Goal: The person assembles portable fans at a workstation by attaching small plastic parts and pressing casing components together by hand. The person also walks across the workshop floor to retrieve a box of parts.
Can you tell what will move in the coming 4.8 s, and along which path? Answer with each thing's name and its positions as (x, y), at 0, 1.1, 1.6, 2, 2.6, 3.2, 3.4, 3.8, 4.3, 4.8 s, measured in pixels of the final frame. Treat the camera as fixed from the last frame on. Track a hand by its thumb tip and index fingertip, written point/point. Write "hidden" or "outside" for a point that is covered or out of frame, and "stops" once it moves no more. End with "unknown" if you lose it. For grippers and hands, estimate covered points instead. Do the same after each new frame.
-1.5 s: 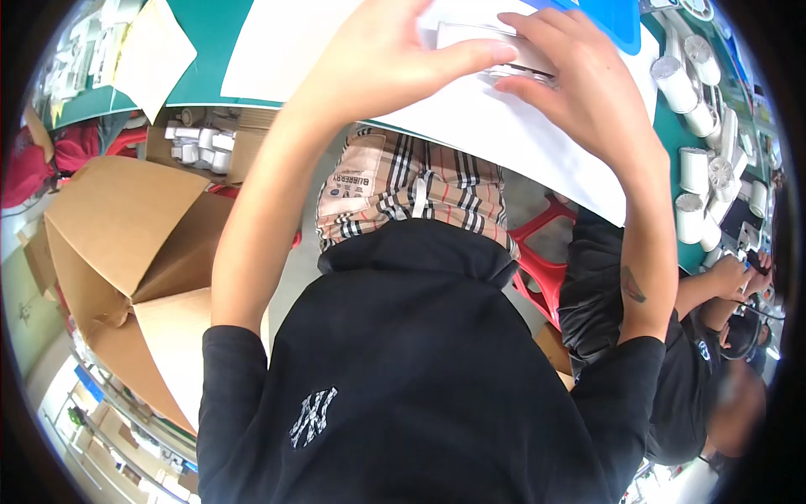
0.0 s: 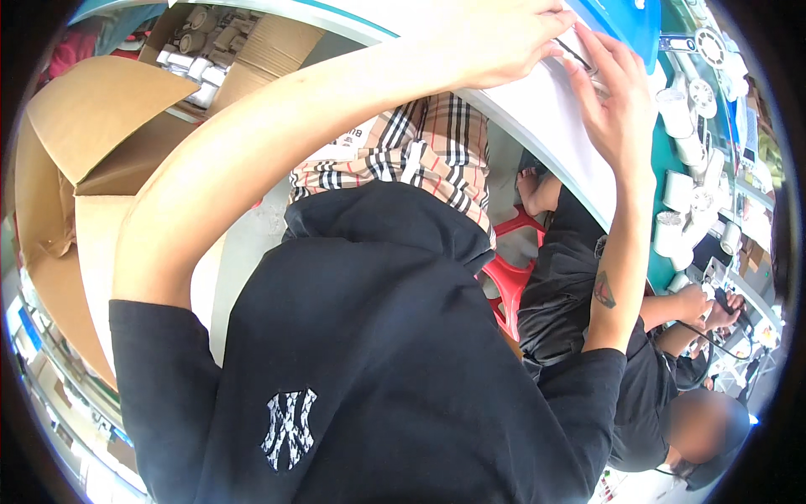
white handheld fan: (579, 53) (580, 72) (590, 80) (660, 191) (651, 190) (561, 46) (560, 50) (562, 53) (569, 51) (592, 42)
left hand: (556, 46)/(571, 11) (568, 64)/(585, 31) (611, 21)/(596, 6) (688, 35)/(678, 98) (684, 40)/(675, 98) (551, 49)/(566, 21) (546, 47)/(567, 21) (546, 48)/(567, 14) (549, 46)/(553, 17) (560, 43)/outside
right hand: (575, 63)/(575, 23) (581, 78)/(591, 48) (613, 77)/(583, 58) (741, 267)/(686, 171) (737, 282)/(701, 175) (571, 65)/(582, 24) (567, 65)/(579, 29) (566, 64)/(577, 29) (568, 64)/(576, 23) (658, 72)/(678, 36)

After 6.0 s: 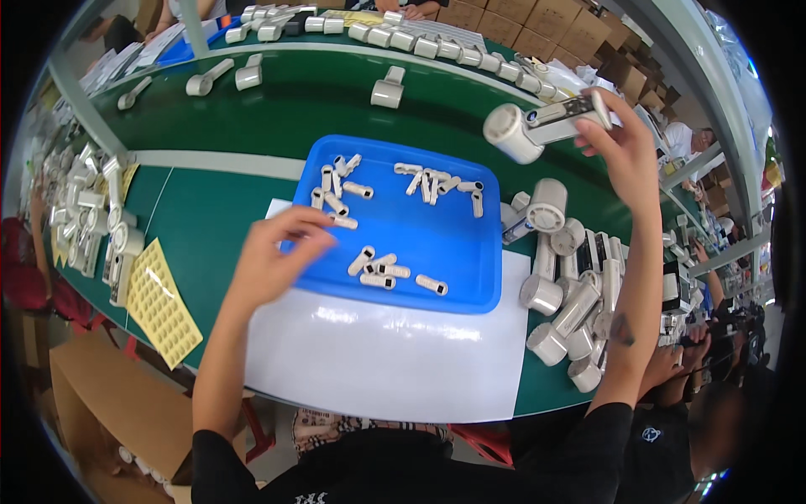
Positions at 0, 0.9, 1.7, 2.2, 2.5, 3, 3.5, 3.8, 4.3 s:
white handheld fan: (544, 125) (498, 135) (498, 135) (498, 135) (498, 135) (498, 135) (498, 135) (498, 135) hidden
white handheld fan: hidden hidden (679, 225) (428, 331) (397, 320) (387, 333) (386, 342) (385, 340) (377, 332)
small white cover with black display: hidden hidden hidden hidden hidden (430, 281) (401, 340) (398, 336) (391, 330)
left hand: (325, 238)/(326, 226) (279, 206)/(274, 214) (284, 193)/(276, 195) (393, 374)/(387, 323) (380, 339)/(371, 308) (376, 350)/(375, 318) (376, 355)/(381, 330) (376, 351)/(384, 330) (373, 339)/(382, 319)
right hand: (580, 124)/(582, 97) (551, 167)/(548, 156) (676, 245)/(677, 198) (442, 327)/(432, 283) (445, 251)/(438, 238) (445, 283)/(443, 270) (415, 350)/(408, 337) (411, 347)/(405, 331) (411, 338)/(401, 329)

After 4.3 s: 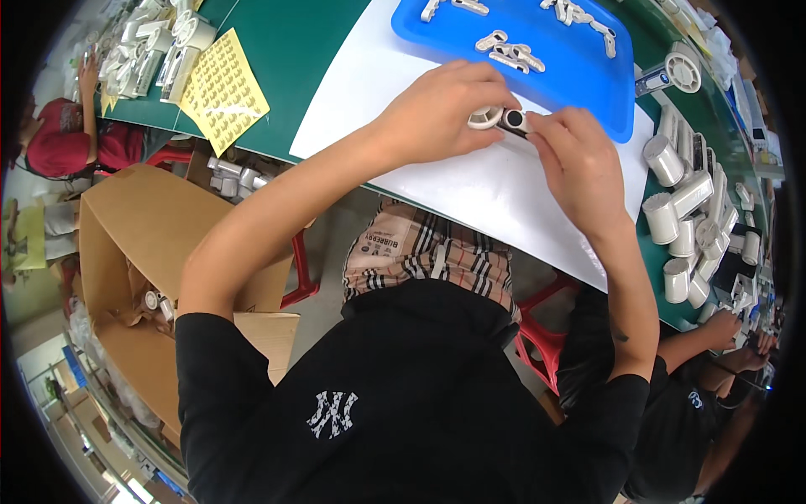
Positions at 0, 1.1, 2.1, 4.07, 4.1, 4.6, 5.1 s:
white handheld fan: (501, 121) (514, 152) (488, 121) (499, 120) (500, 120) (540, 36) hidden
small white cover with black display: (520, 121) (512, 163) (513, 133) (527, 142) (527, 141) (575, 62) hidden
left hand: (493, 132)/(511, 107) (489, 158)/(498, 129) (481, 162)/(502, 92) (477, 163)/(493, 105) (477, 163)/(492, 105) (517, 114)/(473, 19) (509, 25)/outside
right hand: (541, 138)/(533, 122) (511, 177)/(514, 128) (523, 145)/(518, 111) (540, 153)/(529, 131) (539, 153)/(529, 131) (647, 155)/(678, 79) unknown

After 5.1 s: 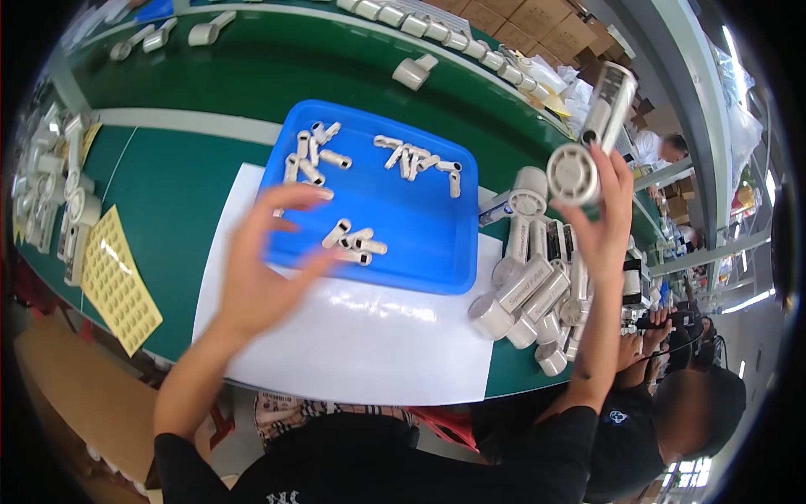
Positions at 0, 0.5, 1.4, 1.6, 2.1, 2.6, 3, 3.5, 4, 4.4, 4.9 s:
white handheld fan: (594, 136) (520, 131) (502, 115) stops
white handheld fan: hidden hidden (500, 339) (446, 382) (369, 346) (362, 323) (360, 318) (358, 317) (359, 314) (354, 311) (362, 318)
small white cover with black display: hidden hidden hidden hidden hidden (392, 254) (397, 303) (394, 308) (389, 308) (383, 308) (376, 316)
left hand: (337, 254)/(318, 200) (229, 202)/(220, 185) (200, 201)/(195, 183) (359, 443)/(381, 387) (350, 379)/(368, 328) (338, 353)/(345, 308) (342, 347)/(334, 309) (341, 344)/(326, 310) (342, 341)/(326, 305) (344, 337)/(338, 288) (359, 327)/(370, 305)
right hand: (557, 202)/(588, 147) (521, 156)/(525, 128) (506, 360)/(514, 328) (475, 337)/(477, 322) (394, 253)/(399, 240) (402, 269)/(400, 251) (407, 317)/(403, 301) (407, 318)/(397, 301) (404, 317)/(396, 302) (396, 319)/(387, 303) (392, 326)/(382, 312)

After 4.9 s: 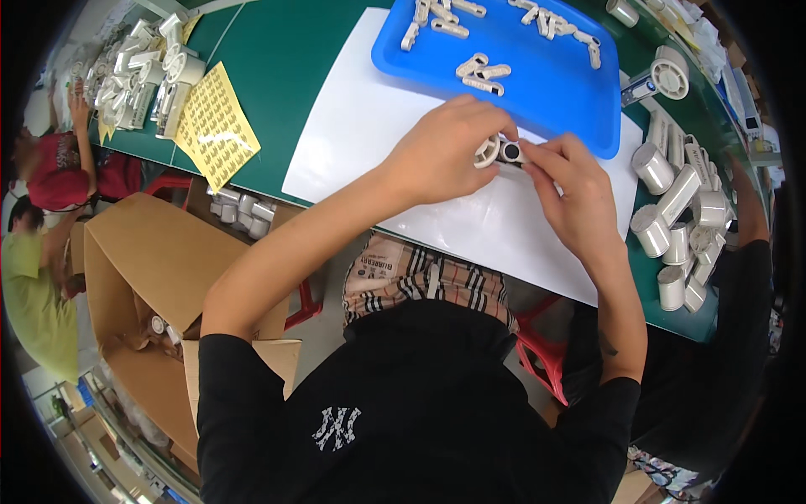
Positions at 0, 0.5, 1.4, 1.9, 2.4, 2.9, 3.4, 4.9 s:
white handheld fan: (499, 152) (534, 161) (542, 137) (546, 131) (555, 163) (568, 135) (605, 90) (654, 22)
small white cover with black display: (515, 152) (542, 151) (533, 148) (531, 136) (546, 126) (566, 114) (596, 96) hidden
left hand: (494, 166)/(510, 137) (495, 164)/(523, 116) (505, 151)/(522, 129) (503, 144)/(511, 127) (494, 186)/(510, 159) (522, 180)/(512, 140) (616, 137)/(588, 104) (352, 23)/(351, 39)
right hand: (531, 169)/(523, 148) (551, 158)/(545, 139) (548, 163)/(539, 139) (546, 154)/(539, 132) (524, 203)/(528, 157) (523, 190)/(526, 145) (546, 205)/(619, 123) (681, 135)/(685, 140)

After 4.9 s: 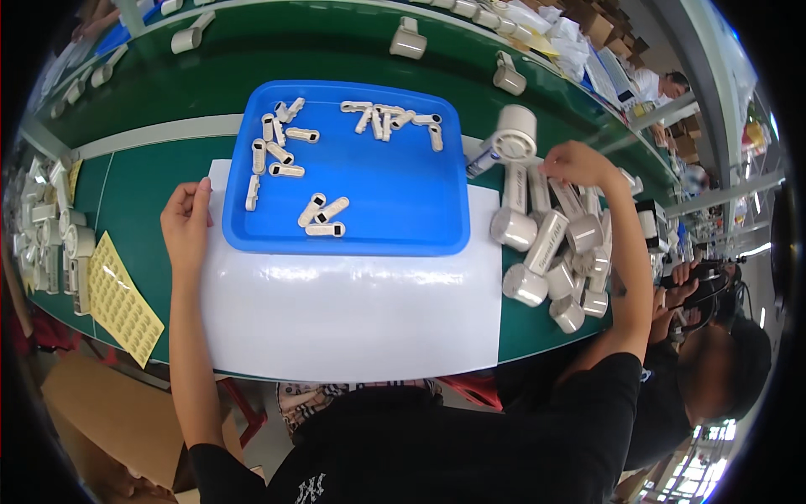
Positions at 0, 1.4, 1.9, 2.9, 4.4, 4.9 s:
white handheld fan: (574, 214) (348, 296) (335, 339) (348, 297) (367, 306) (355, 292)
small white cover with black display: (332, 209) (343, 193) (341, 297) (368, 286) (374, 271) (373, 280)
left hand: (205, 181)/(209, 194) (329, 337)/(332, 273) (335, 317)/(325, 284) (345, 312)/(349, 280) (348, 305)/(365, 253) (348, 298)/(352, 276)
right hand: (546, 171)/(552, 171) (362, 199)/(362, 188) (370, 323)/(372, 316) (383, 300)/(373, 286) (374, 288)/(367, 269) (380, 292)/(373, 276)

